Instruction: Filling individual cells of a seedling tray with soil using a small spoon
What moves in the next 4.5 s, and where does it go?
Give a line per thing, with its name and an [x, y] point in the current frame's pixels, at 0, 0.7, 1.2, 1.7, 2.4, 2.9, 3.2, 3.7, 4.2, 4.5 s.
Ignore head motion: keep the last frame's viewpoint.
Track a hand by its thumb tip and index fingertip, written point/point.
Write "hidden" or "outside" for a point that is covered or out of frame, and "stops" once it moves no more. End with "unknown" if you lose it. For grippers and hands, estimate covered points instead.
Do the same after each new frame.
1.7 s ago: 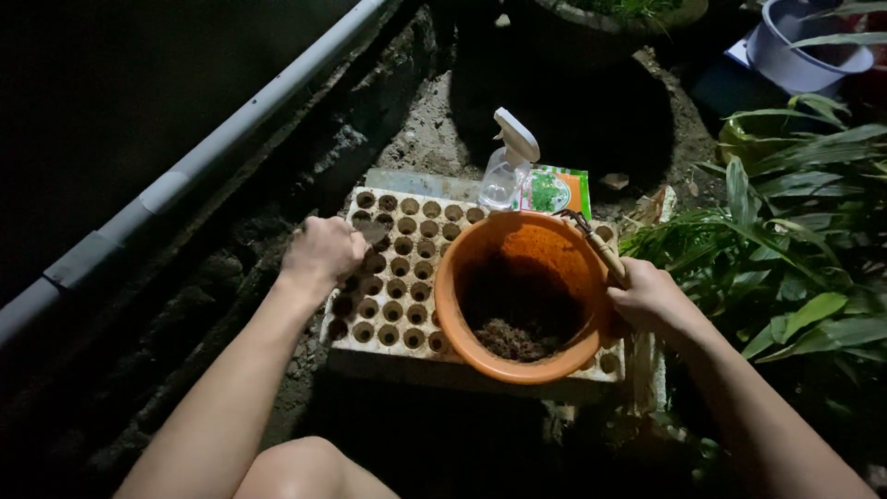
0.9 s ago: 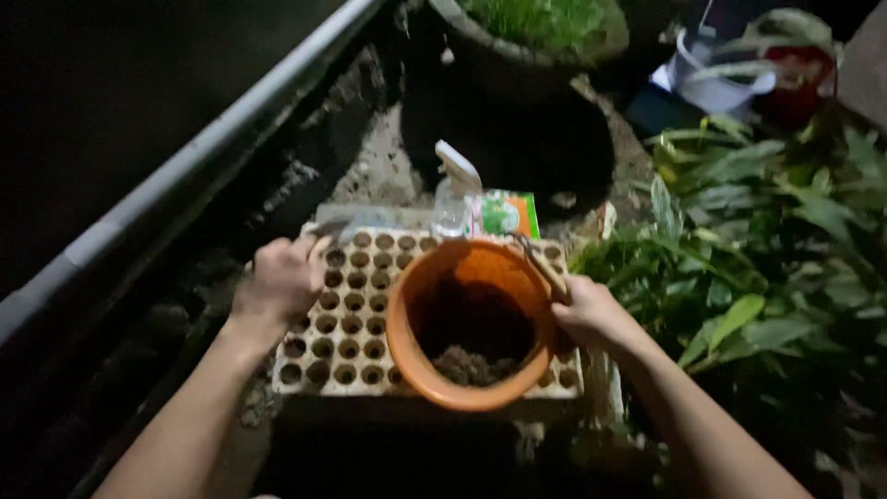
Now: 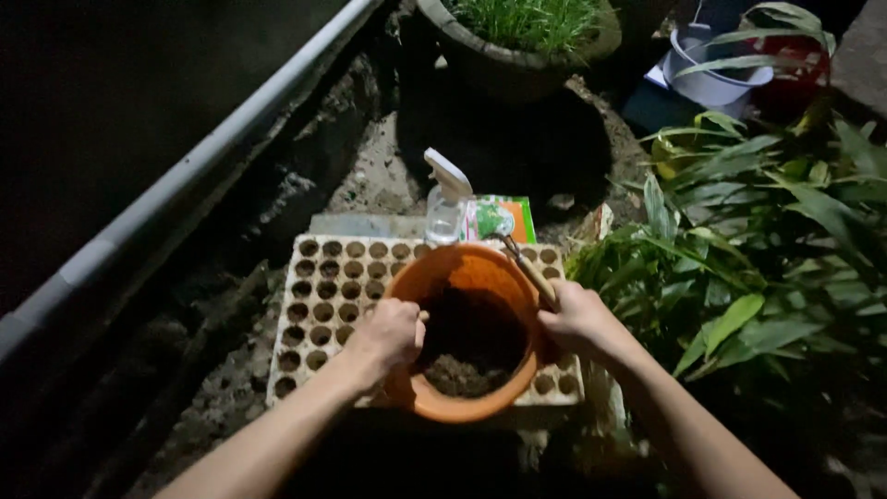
small wooden-handled trowel: [424, 316] [469, 317] [466, 318] [443, 314] [278, 304] [271, 309] [260, 297] [269, 295] [284, 293] [281, 326]
left hand: [418, 328]/[410, 336] [457, 332]/[454, 320] [440, 324]/[448, 315] [401, 330]/[416, 307] [232, 323]/[261, 306] [218, 332]/[265, 309] [211, 320]/[254, 291] [252, 307]/[251, 323] [265, 308]/[273, 306] [269, 343]/[271, 349]
right hand: [533, 315]/[538, 303] [537, 314]/[539, 307] [538, 317]/[542, 303] [546, 316]/[549, 302] [557, 312]/[561, 306] [557, 311]/[562, 308] [556, 314]/[563, 310] [556, 312]/[562, 308] stops

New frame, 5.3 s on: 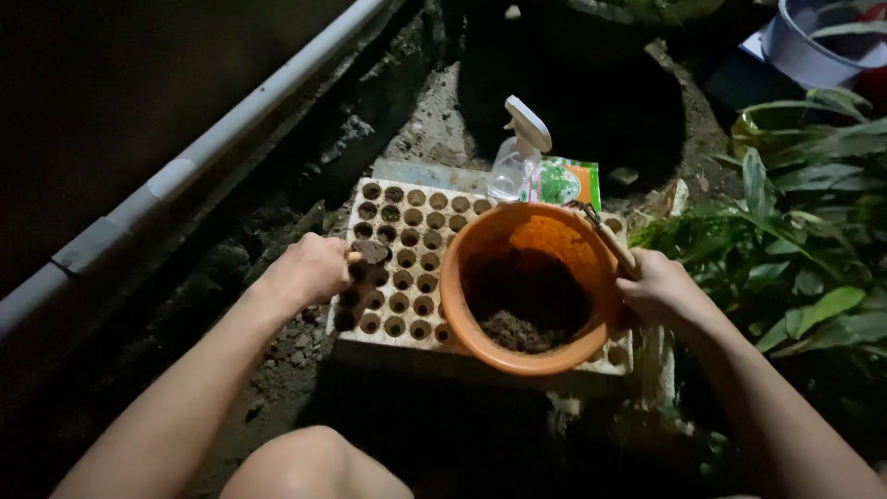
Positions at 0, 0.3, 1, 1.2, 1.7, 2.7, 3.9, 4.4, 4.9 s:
orange plastic pot of soil: [532, 288] [529, 289] [534, 289] [533, 287] [528, 288] [529, 294] [521, 293] [510, 277] [507, 278]
small wooden-handled trowel: [360, 254] [417, 243] [490, 292] [501, 284] [527, 278] [521, 276] [488, 275] [481, 259] [467, 266]
small wooden-handled hand rake: [608, 237] [609, 234] [604, 235] [604, 233] [600, 234] [602, 233] [588, 235] [601, 226] [567, 269]
left hand: [341, 272]/[342, 274] [387, 265]/[392, 265] [472, 318]/[471, 307] [498, 291]/[490, 312] [505, 297]/[519, 283] [498, 297]/[501, 283] [459, 279]/[454, 268] [459, 272]/[453, 265] [449, 274]/[445, 268]
right hand: [611, 285]/[618, 274] [615, 278]/[620, 271] [611, 283]/[615, 274] [611, 283]/[618, 274] [607, 283]/[612, 271] [612, 283]/[615, 273] [597, 289]/[603, 269] [574, 270]/[584, 261] [582, 315]/[585, 304]

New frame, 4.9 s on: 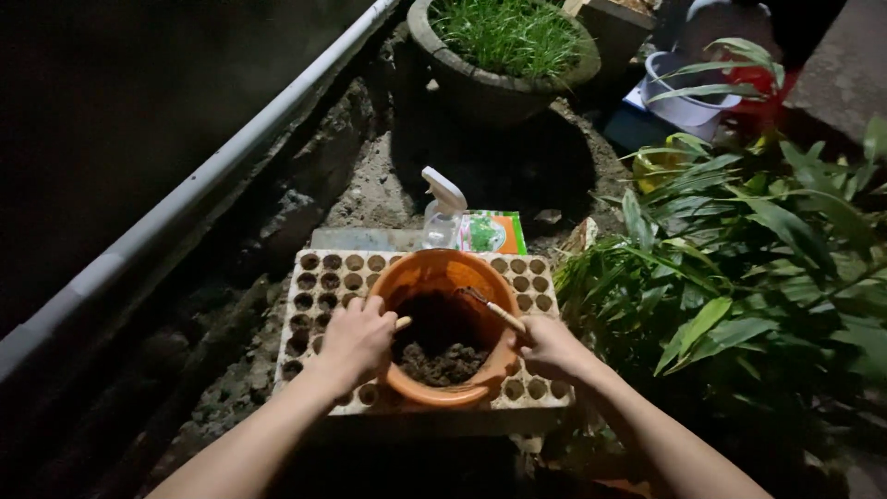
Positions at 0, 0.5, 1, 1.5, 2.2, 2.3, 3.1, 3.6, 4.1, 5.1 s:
orange plastic pot of soil: [443, 327] [441, 326] [441, 326] [441, 326] [426, 322] [427, 322] [447, 310] [450, 311] [458, 311] [450, 310]
small wooden-handled trowel: [405, 322] [407, 331] [409, 340] [418, 331] [429, 320] [441, 326] [388, 323] [434, 357] [388, 335] [294, 328]
small wooden-handled hand rake: [498, 310] [419, 274] [415, 300] [523, 292] [511, 315] [511, 312] [537, 291] stops
left hand: [388, 332]/[384, 326] [446, 296]/[446, 308] [406, 322]/[402, 318] [458, 345]/[444, 339] [412, 329]/[410, 324] [418, 344]/[421, 334] [358, 341]/[366, 339] [399, 361]/[419, 343] [356, 341]/[369, 333] [267, 322]/[275, 332]
right hand: [517, 352]/[518, 341] [467, 373]/[491, 331] [525, 292]/[535, 276] [520, 303]/[523, 290] [473, 344]/[486, 336] [480, 341]/[493, 330] [496, 320]/[507, 311] [493, 330]/[507, 320] [497, 328]/[510, 317] [498, 323]/[514, 319]

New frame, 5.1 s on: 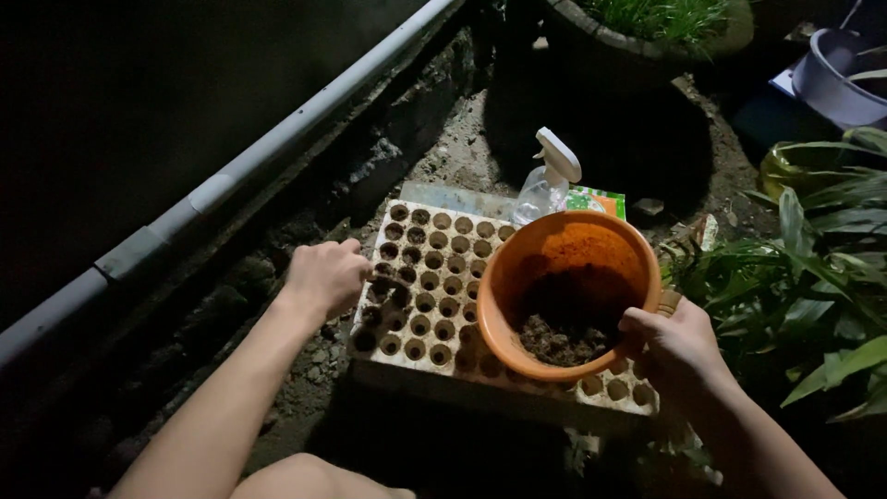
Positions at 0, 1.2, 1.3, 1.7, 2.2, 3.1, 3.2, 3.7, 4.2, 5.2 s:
orange plastic pot of soil: [568, 295] [563, 296] [564, 296] [563, 298] [563, 296] [559, 291] [560, 293] [562, 298] [539, 299] [579, 294]
small wooden-handled trowel: [380, 280] [376, 297] [371, 278] [377, 294] [375, 298] [375, 256] [374, 251] [427, 244] [553, 310] [531, 300]
small wooden-handled hand rake: [671, 294] [661, 297] [665, 295] [660, 294] [660, 294] [662, 290] [661, 292] [659, 298] [655, 304] [681, 295]
left hand: [356, 269]/[361, 280] [359, 304]/[361, 315] [356, 290]/[353, 305] [364, 305]/[364, 323] [369, 323]/[361, 342] [352, 265]/[352, 264] [347, 258]/[349, 257] [394, 267]/[401, 246] [528, 316]/[526, 312] [503, 303]/[501, 300]

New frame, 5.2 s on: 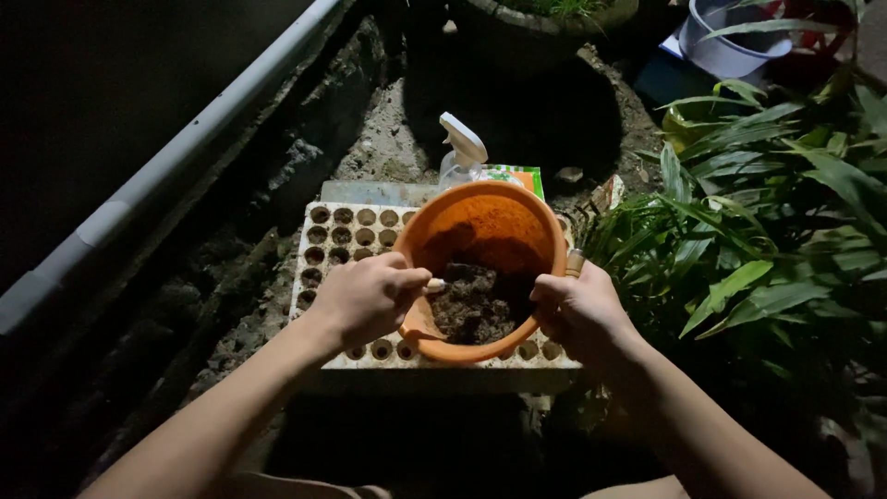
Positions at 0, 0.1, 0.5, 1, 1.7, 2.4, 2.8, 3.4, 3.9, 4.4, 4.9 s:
small wooden-handled trowel: [446, 284] [447, 281] [463, 307] [455, 313] [304, 268] [293, 276] [295, 269] [297, 278] [292, 265] [294, 277] [315, 266]
left hand: [420, 290]/[419, 289] [423, 287]/[418, 285] [439, 308]/[437, 309] [430, 311]/[439, 309] [284, 278]/[286, 270] [268, 277]/[284, 281] [283, 270]/[282, 268] [267, 282]/[278, 278] [270, 273]/[270, 266] [277, 281]/[279, 276] [299, 284]/[305, 288]
right hand: [530, 294]/[540, 285] [525, 295]/[536, 285] [524, 299]/[535, 289] [513, 300]/[527, 292] [525, 293]/[547, 303] [528, 277]/[542, 281] [534, 275]/[536, 288] [531, 276]/[542, 272] [519, 276]/[537, 276] stops

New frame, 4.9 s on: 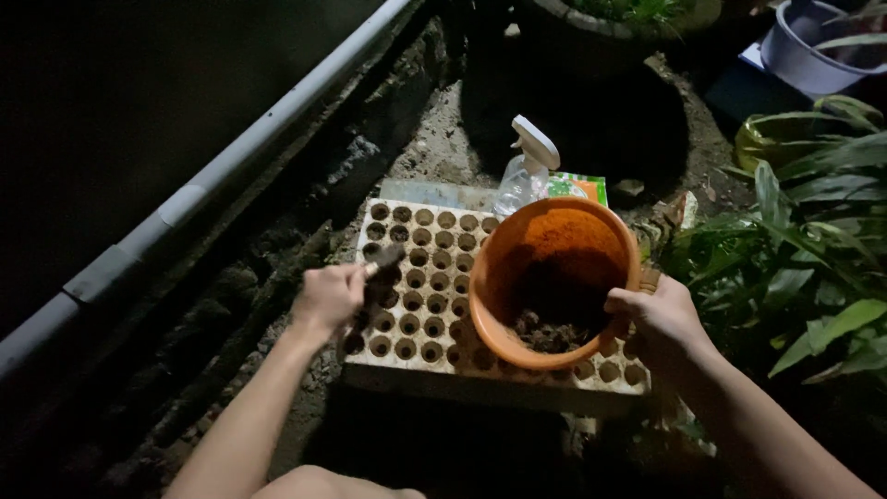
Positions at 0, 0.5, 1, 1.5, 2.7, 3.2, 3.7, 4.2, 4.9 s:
orange plastic pot of soil: [554, 283] [558, 273] [565, 288] [560, 287] [570, 276] stops
small wooden-handled trowel: [378, 263] [478, 287] [517, 333] [491, 319] [381, 256] [371, 241] [376, 279] [376, 281] [393, 282]
small wooden-handled hand rake: [650, 274] [679, 270] [687, 282] [678, 285] [668, 268] [667, 266] [671, 269] stops
left hand: [362, 281]/[367, 285] [457, 288]/[463, 280] [470, 331]/[498, 317] [451, 312]/[466, 300] [365, 263]/[365, 255] [354, 246]/[355, 261] [366, 284]/[354, 311] [358, 289]/[366, 318] [385, 294]/[394, 320]
right hand: [601, 299]/[616, 297] [621, 294]/[636, 296] [632, 316]/[642, 311] [620, 318]/[628, 320] [618, 291]/[631, 287] [610, 298]/[623, 292] [628, 283]/[636, 294] [632, 283]/[640, 290] [632, 284]/[640, 284]

